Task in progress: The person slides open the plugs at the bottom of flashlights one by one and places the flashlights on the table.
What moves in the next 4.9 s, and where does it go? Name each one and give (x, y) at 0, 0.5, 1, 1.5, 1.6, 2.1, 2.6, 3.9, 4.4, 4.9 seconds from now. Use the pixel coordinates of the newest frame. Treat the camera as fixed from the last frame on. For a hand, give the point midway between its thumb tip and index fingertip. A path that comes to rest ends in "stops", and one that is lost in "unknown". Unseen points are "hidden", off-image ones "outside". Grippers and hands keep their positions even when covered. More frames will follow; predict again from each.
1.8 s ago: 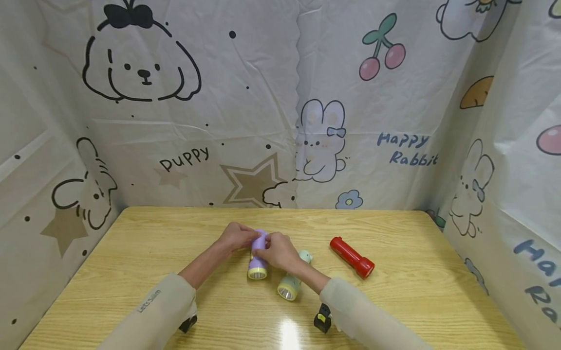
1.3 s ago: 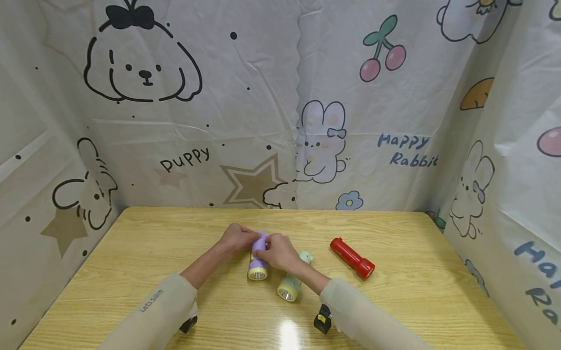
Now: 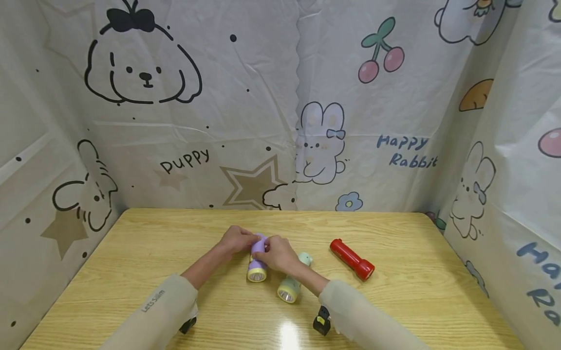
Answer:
right hand: (254, 252) (254, 252) (256, 243) (260, 241) (261, 241) (268, 239) (275, 238) (292, 241) (298, 246) (298, 257)

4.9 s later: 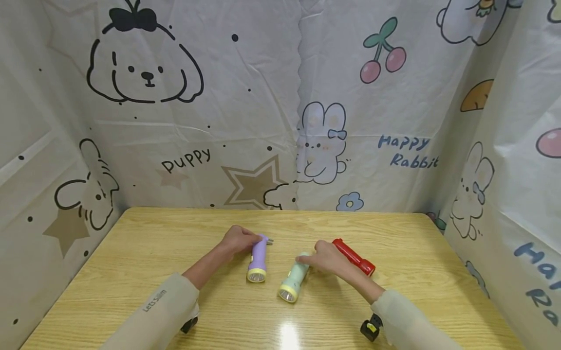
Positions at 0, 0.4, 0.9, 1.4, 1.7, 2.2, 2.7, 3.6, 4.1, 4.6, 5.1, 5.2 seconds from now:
mint green flashlight with yellow rim: (295, 277) (295, 277) (295, 277) (297, 276) (298, 275) (300, 271) (301, 268) (302, 267) (303, 264) (304, 260) stops
left hand: (254, 237) (254, 237) (254, 237) (254, 237) (254, 237) (254, 237) (254, 238) (253, 237) (253, 237) (252, 237) (249, 229) (249, 227)
right hand: (299, 256) (298, 257) (296, 259) (296, 259) (294, 257) (291, 251) (291, 250) (288, 248) (288, 244) stops

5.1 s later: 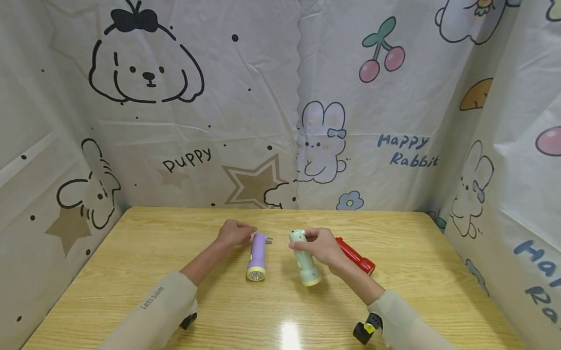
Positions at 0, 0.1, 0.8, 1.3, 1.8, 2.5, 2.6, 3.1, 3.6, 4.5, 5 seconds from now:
mint green flashlight with yellow rim: (304, 258) (304, 258) (305, 257) (305, 256) (305, 256) (304, 255) (304, 255) (303, 252) (304, 249) (302, 245) (300, 242)
left hand: (249, 228) (249, 226) (259, 216) (273, 219) (282, 222) (289, 226) (289, 227) (290, 226) (291, 224) (289, 219) (289, 217)

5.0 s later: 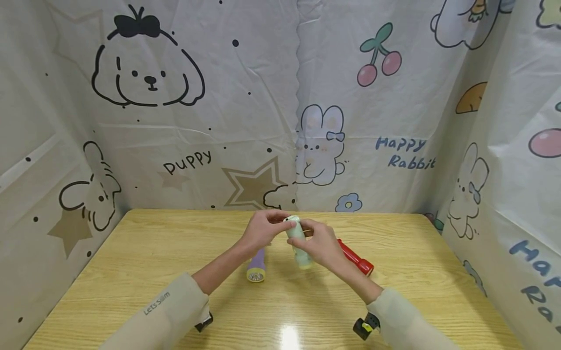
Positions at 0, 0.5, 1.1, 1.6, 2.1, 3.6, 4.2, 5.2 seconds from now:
mint green flashlight with yellow rim: (300, 243) (300, 241) (301, 241) (301, 240) (301, 239) (299, 231) stops

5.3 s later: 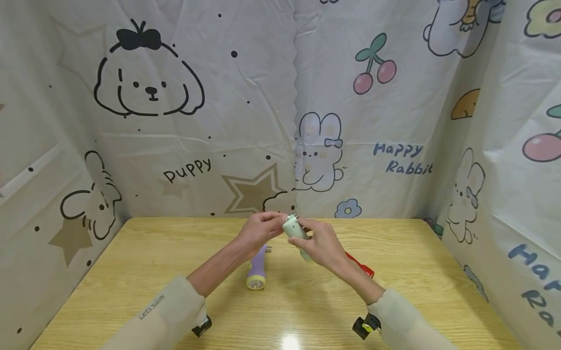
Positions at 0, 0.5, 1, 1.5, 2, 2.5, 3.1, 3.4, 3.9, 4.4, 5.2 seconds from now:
mint green flashlight with yellow rim: (299, 236) (298, 238) (298, 238) (298, 238) (297, 238) (297, 239) (300, 238) (301, 239) (301, 241) (302, 246) (300, 248)

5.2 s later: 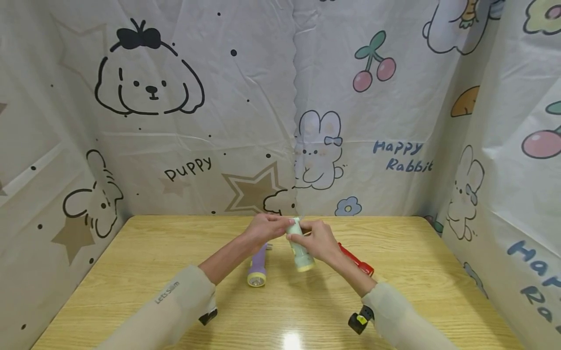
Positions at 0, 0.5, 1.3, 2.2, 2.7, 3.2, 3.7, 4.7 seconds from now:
left hand: (287, 220) (288, 224) (288, 229) stops

